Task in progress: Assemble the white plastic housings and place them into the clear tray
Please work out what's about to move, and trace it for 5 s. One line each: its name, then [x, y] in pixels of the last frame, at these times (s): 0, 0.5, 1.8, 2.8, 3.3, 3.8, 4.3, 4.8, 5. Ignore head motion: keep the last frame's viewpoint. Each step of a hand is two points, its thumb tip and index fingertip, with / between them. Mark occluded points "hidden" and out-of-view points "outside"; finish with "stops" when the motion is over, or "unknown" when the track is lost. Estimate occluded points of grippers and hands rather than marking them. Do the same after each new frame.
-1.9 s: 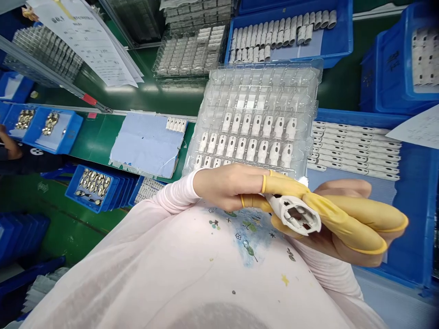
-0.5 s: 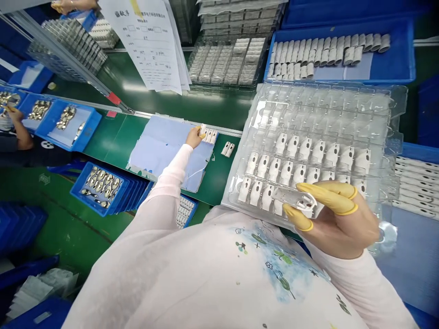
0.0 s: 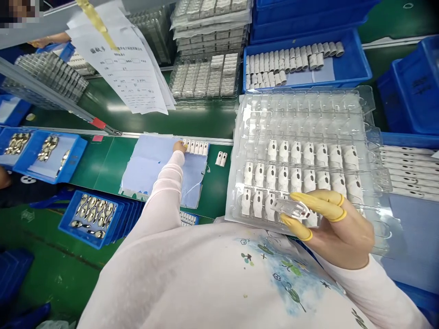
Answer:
white plastic housing: [289, 207] [291, 206] hidden [421, 277] [413, 280] [415, 278] [348, 214] [281, 159] [266, 144]
left hand: [189, 143]/[185, 141] [187, 145]/[182, 144] [377, 295]/[434, 302] outside/[408, 267] outside/[374, 257] outside/[379, 257] [312, 201]/[330, 202] [272, 180]/[264, 170] [260, 180]/[255, 171]

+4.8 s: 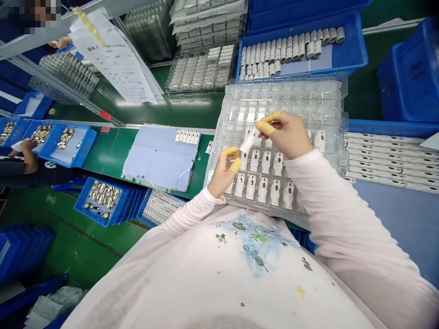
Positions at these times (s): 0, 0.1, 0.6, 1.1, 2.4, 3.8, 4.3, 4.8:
white plastic housing: [250, 140] [243, 129] [239, 134] stops
white plastic housing: hidden hidden hidden hidden hidden [326, 198] [319, 218] [325, 219]
white plastic housing: hidden hidden hidden hidden [385, 143] hidden hidden [375, 239]
left hand: [241, 158]/[236, 151] [235, 161]/[232, 154] [236, 168]/[238, 164] [235, 165]/[238, 164] [295, 171]/[328, 157] [337, 232]/[343, 196] [320, 226]/[334, 215] [316, 225]/[358, 213]
right hand: [253, 124]/[257, 127] [246, 119]/[247, 120] [247, 131]/[248, 114] unknown

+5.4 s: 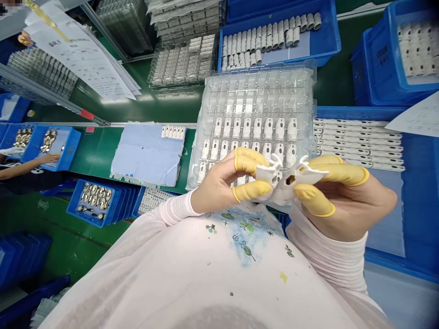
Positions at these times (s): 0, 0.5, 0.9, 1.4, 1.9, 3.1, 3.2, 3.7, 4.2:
white plastic housing: [268, 178] [267, 186] [268, 181] [269, 179] [264, 180] [271, 193] [260, 166] [278, 161] [277, 146]
white plastic housing: [294, 183] [291, 187] [290, 185] [290, 185] hidden [296, 180] [295, 180] [308, 159] [310, 150]
left hand: [269, 195]/[263, 177] [261, 174]/[270, 165] [265, 175]/[267, 159] [262, 171]/[268, 156] [264, 171]/[258, 157] [272, 198]/[280, 170] [261, 163]/[264, 142] [260, 141]/[271, 131] [248, 143]/[267, 132]
right hand: [289, 185]/[314, 173] [307, 170]/[300, 180] [309, 166]/[295, 181] [310, 165]/[290, 180] unknown

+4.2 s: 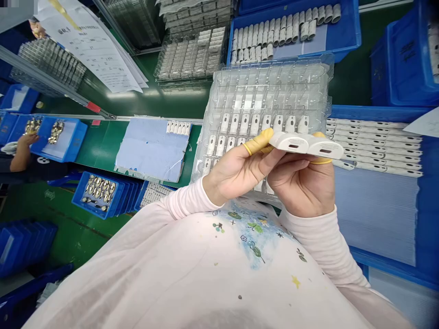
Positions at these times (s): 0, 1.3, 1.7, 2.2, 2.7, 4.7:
white plastic housing: [289, 143] [259, 160] [225, 124] [215, 120] stops
white plastic housing: [324, 148] [289, 163] [294, 125] [312, 95] [308, 99] [308, 99]
left hand: [258, 139]/[279, 128] [262, 142]/[269, 135] [225, 115]/[224, 106] [215, 111]/[221, 106] [211, 121]/[218, 114] [235, 153]/[240, 150]
right hand: [313, 130]/[306, 137] [311, 140]/[299, 173] [293, 124]/[315, 112] [314, 92]/[322, 83] [360, 98]/[367, 97] unknown

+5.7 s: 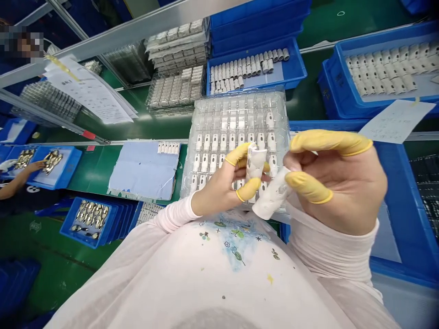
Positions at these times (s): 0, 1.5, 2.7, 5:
white plastic housing: [256, 163] [255, 202] [242, 171] [252, 182]
white plastic housing: [273, 193] [276, 213] [264, 184] [270, 185]
left hand: [258, 183]/[256, 142] [251, 214]/[274, 193] [247, 185]/[244, 172] [242, 172]/[251, 175]
right hand: [277, 176]/[301, 150] [258, 216]/[252, 188] [264, 182]/[269, 177] [285, 164]/[272, 183]

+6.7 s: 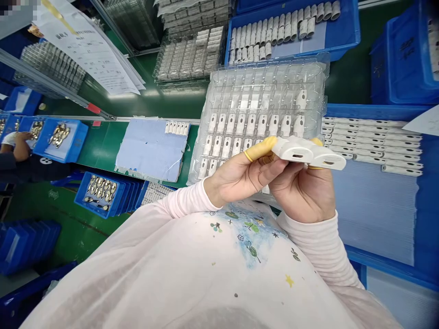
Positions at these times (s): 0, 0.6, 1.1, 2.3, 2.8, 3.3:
white plastic housing: [294, 150] [277, 150] [278, 93] [274, 101] stops
white plastic housing: [327, 159] [306, 158] [301, 86] [287, 100] stops
left hand: [264, 147]/[283, 137] [271, 145]/[275, 140] [278, 89]/[280, 80] [266, 100]/[271, 89] [260, 99]/[266, 92] [269, 95]/[262, 93]
right hand: [306, 140]/[309, 139] [314, 139]/[310, 150] [297, 84]/[308, 71] outside [388, 161]/[405, 159] [384, 154]/[400, 154]

